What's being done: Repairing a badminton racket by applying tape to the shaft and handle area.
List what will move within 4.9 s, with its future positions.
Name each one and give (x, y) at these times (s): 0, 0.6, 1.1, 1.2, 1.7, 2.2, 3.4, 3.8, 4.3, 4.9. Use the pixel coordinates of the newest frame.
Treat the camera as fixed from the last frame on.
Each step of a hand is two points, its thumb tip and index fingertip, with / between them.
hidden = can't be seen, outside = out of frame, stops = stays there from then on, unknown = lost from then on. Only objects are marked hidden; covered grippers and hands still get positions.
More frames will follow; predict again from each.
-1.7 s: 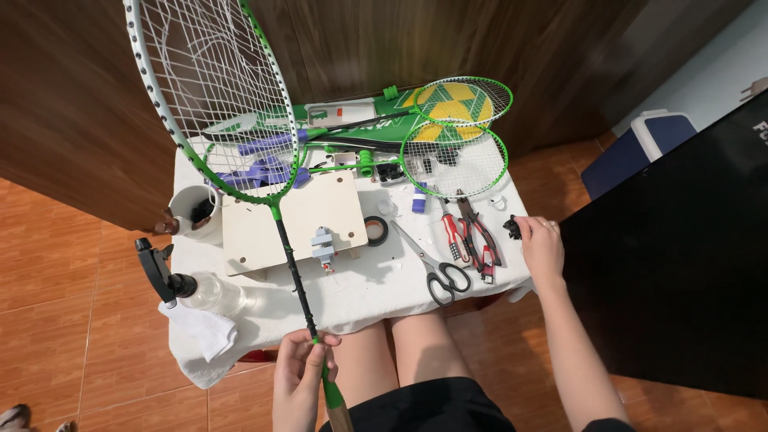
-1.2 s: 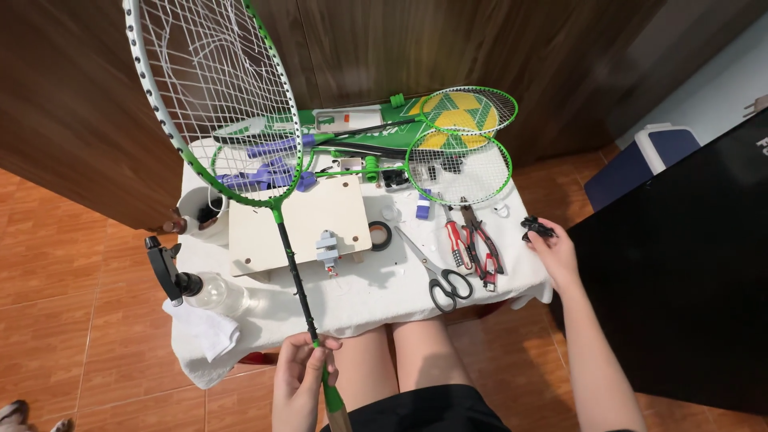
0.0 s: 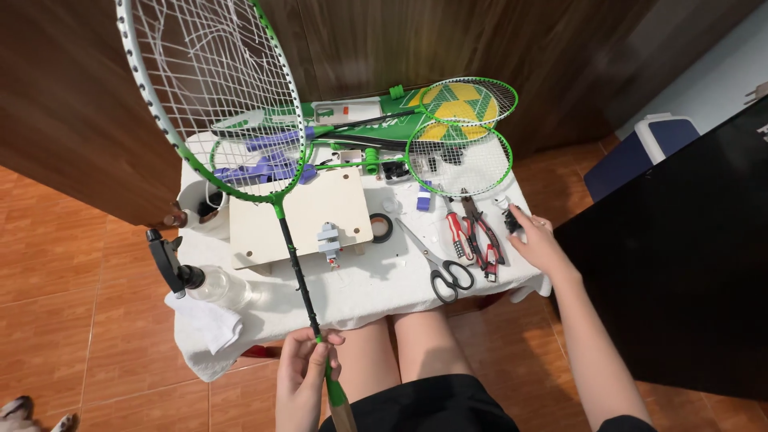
green and white badminton racket with wooden handle: (278, 205) (287, 201) (270, 206) (273, 206) (272, 209) (277, 209) (336, 65) (341, 54) (322, 53) (320, 60)
left hand: (322, 345)/(324, 336) (325, 342)/(327, 334) (316, 345)/(318, 336) (317, 343)/(319, 335) (316, 346)/(318, 338) (321, 350)/(322, 341) (385, 246)/(395, 218) (387, 244)/(385, 220) (379, 241)/(386, 219) (380, 239)/(379, 219)
right hand: (508, 232)/(510, 203) (414, 256)/(413, 251) (430, 237)/(432, 238) (433, 239)/(434, 241) (429, 240)/(434, 241) (411, 185)/(406, 177) (402, 334)/(425, 301) (402, 338)/(421, 292) (403, 343)/(421, 306) (405, 340)/(423, 309)

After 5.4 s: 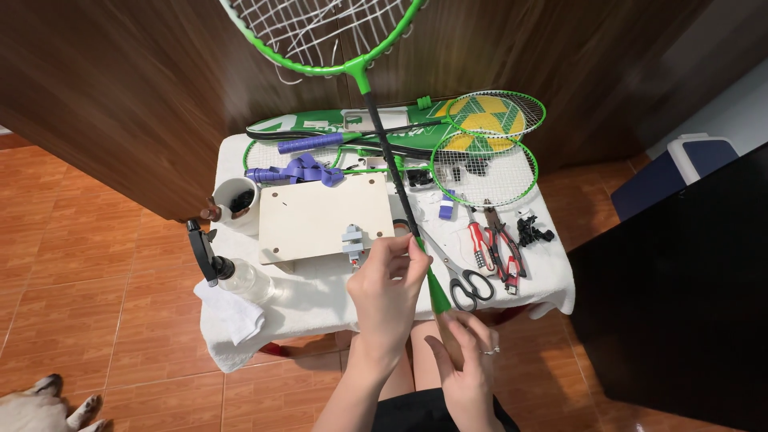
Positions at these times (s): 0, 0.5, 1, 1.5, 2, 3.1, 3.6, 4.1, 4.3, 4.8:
green and white badminton racket with wooden handle: (360, 77) (383, 71) (403, 72) (393, 81) (392, 78) (392, 89) (389, 91) (379, 101) (356, 110) (368, 100)
strip of black tape: hidden hidden hidden (413, 243) (416, 243) (413, 249) (417, 252) (411, 246) (398, 247) (401, 248)
left hand: (417, 244)/(407, 241) (413, 242)/(410, 238) (421, 242)/(423, 236) (404, 239)/(406, 235) (426, 251)/(419, 236) (402, 254)/(420, 242) (418, 260)/(424, 250) (408, 250)/(416, 243) (394, 243)/(402, 247) (391, 242)/(404, 250)
right hand: (429, 339)/(448, 314) (427, 354)/(447, 316) (430, 351)/(449, 314) (443, 358)/(449, 316) (460, 356)/(437, 318) (471, 352)/(434, 361) (477, 389)/(429, 334) (437, 342)/(426, 325) (427, 353)/(423, 330) (445, 358)/(420, 359)

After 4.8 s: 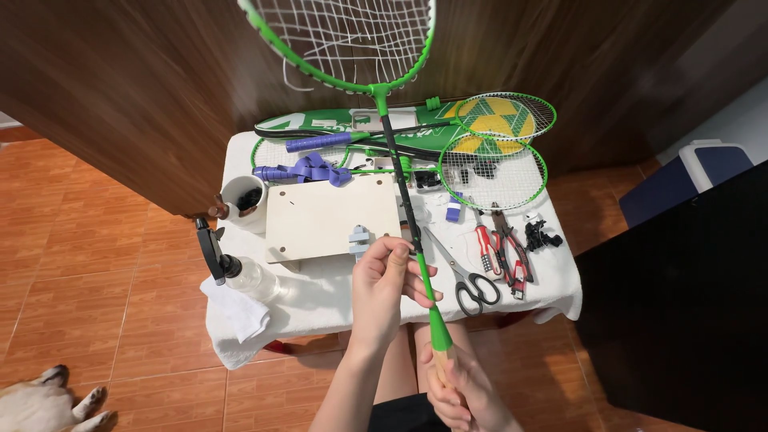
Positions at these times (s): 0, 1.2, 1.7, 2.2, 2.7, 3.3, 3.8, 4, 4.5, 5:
green and white badminton racket with wooden handle: (380, 100) (413, 85) (395, 91) (380, 96) (396, 92) (377, 103) (430, 92) (414, 94) (414, 85) (408, 90)
strip of black tape: (410, 250) (426, 244) (412, 246) (410, 246) (407, 251) (402, 251) (427, 258) (438, 261) (438, 280) (423, 260)
left hand: (400, 243)/(414, 251) (420, 253)/(424, 242) (403, 245)/(415, 246) (398, 243)/(411, 245) (430, 267)/(412, 222) (398, 246)/(405, 251) (390, 252)/(438, 233) (396, 250)/(455, 243) (424, 282)/(422, 246) (417, 269)/(417, 252)
right hand: (452, 360)/(426, 361) (444, 340)/(424, 328) (444, 365)/(428, 330) (468, 347)/(426, 353) (462, 352)/(426, 342) (461, 355)/(420, 364) (477, 342)/(442, 367) (478, 342)/(437, 370) (486, 340)/(431, 323) (481, 336)/(430, 322)

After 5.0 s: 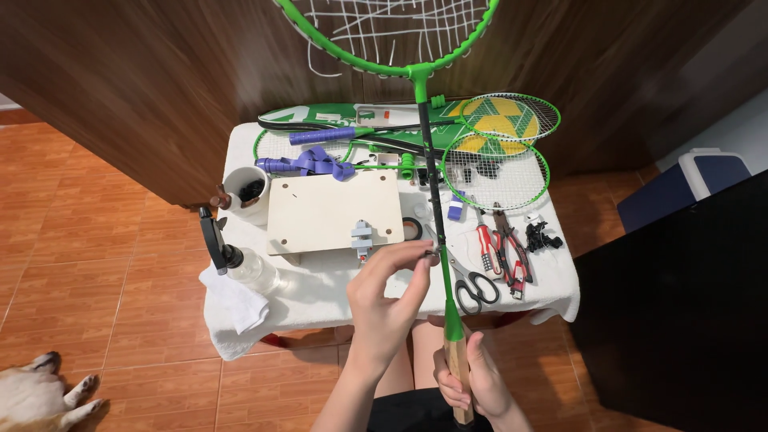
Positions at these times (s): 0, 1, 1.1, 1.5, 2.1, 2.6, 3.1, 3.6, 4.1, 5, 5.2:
green and white badminton racket with wooden handle: (420, 84) (387, 95) (388, 94) (390, 104) (421, 101) (403, 91) (391, 96) (390, 95) (400, 90) (374, 96) (376, 89)
strip of black tape: (431, 254) (432, 254) (428, 252) (414, 246) (435, 248) (424, 238) (411, 228) (410, 227) (417, 233) (403, 238) (403, 234)
left hand: (425, 262)/(425, 246) (429, 260)/(429, 246) (421, 255)/(418, 244) (406, 244)/(410, 249) (429, 257)/(436, 241) (417, 247)/(419, 235) (406, 229)/(407, 224) (398, 229)/(403, 223) (412, 242)/(414, 226) (402, 241)/(406, 236) (399, 241)/(408, 231)
right hand: (483, 332)/(432, 317) (470, 333)/(425, 313) (470, 333)/(425, 314) (481, 348)/(437, 372) (480, 344)/(437, 361) (447, 359)/(431, 334) (442, 331)/(435, 310) (464, 322)/(423, 325) (476, 323)/(427, 332) (474, 329)/(422, 338) (477, 329)/(425, 340)

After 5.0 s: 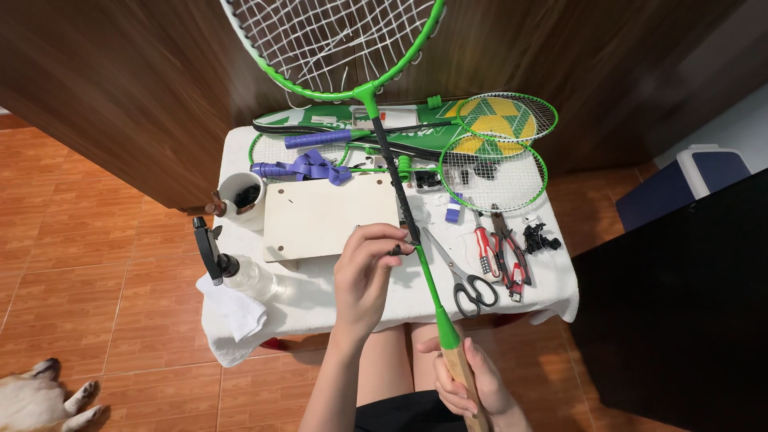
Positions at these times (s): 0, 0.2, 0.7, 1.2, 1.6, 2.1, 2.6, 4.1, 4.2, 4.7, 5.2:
green and white badminton racket with wooden handle: (368, 102) (371, 95) (368, 95) (374, 94) (380, 90) (352, 97) (374, 99) (365, 108) (366, 109) (387, 98) (406, 105)
strip of black tape: (400, 248) (400, 245) (407, 242) (415, 244) (416, 239) (391, 222) (393, 226) (389, 233) (390, 231) (406, 229) (412, 242)
left hand: (399, 251)/(403, 247) (396, 251)/(405, 241) (396, 258)/(399, 218) (418, 255)/(411, 237) (406, 238)/(406, 239) (385, 223)/(400, 218) (381, 224)/(395, 220) (391, 237)/(369, 216) (386, 227)/(359, 209) (405, 234)/(407, 222) (395, 253)/(423, 250)
right hand: (473, 336)/(421, 346) (476, 337)/(424, 348) (472, 337)/(418, 345) (477, 341)/(420, 344) (449, 330)/(430, 314) (430, 335)/(426, 306) (433, 336)/(412, 313) (443, 346)/(406, 328) (442, 351)/(405, 337) (460, 338)/(426, 342) (457, 344)/(423, 338)

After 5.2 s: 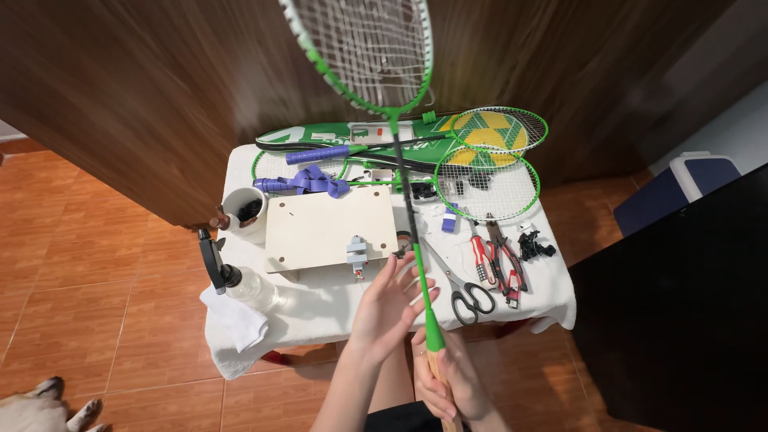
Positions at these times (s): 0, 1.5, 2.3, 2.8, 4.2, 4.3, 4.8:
green and white badminton racket with wooden handle: (394, 121) (408, 135) (395, 143) (401, 144) (404, 147) (404, 146) (409, 152)
strip of black tape: (403, 250) (416, 246) (435, 255) (442, 256) (420, 255) stops
left hand: (387, 260)/(414, 258) (411, 277)/(420, 274) (397, 276)/(412, 295) (406, 276)/(421, 281) (408, 274)/(426, 276) (407, 273)/(424, 278) (414, 276)/(421, 278)
right hand: (447, 346)/(415, 342) (413, 247)/(401, 242) (420, 262)/(414, 266) (425, 261)/(422, 264) (430, 255)/(419, 246) (431, 253)/(414, 252) (423, 256)/(416, 257)

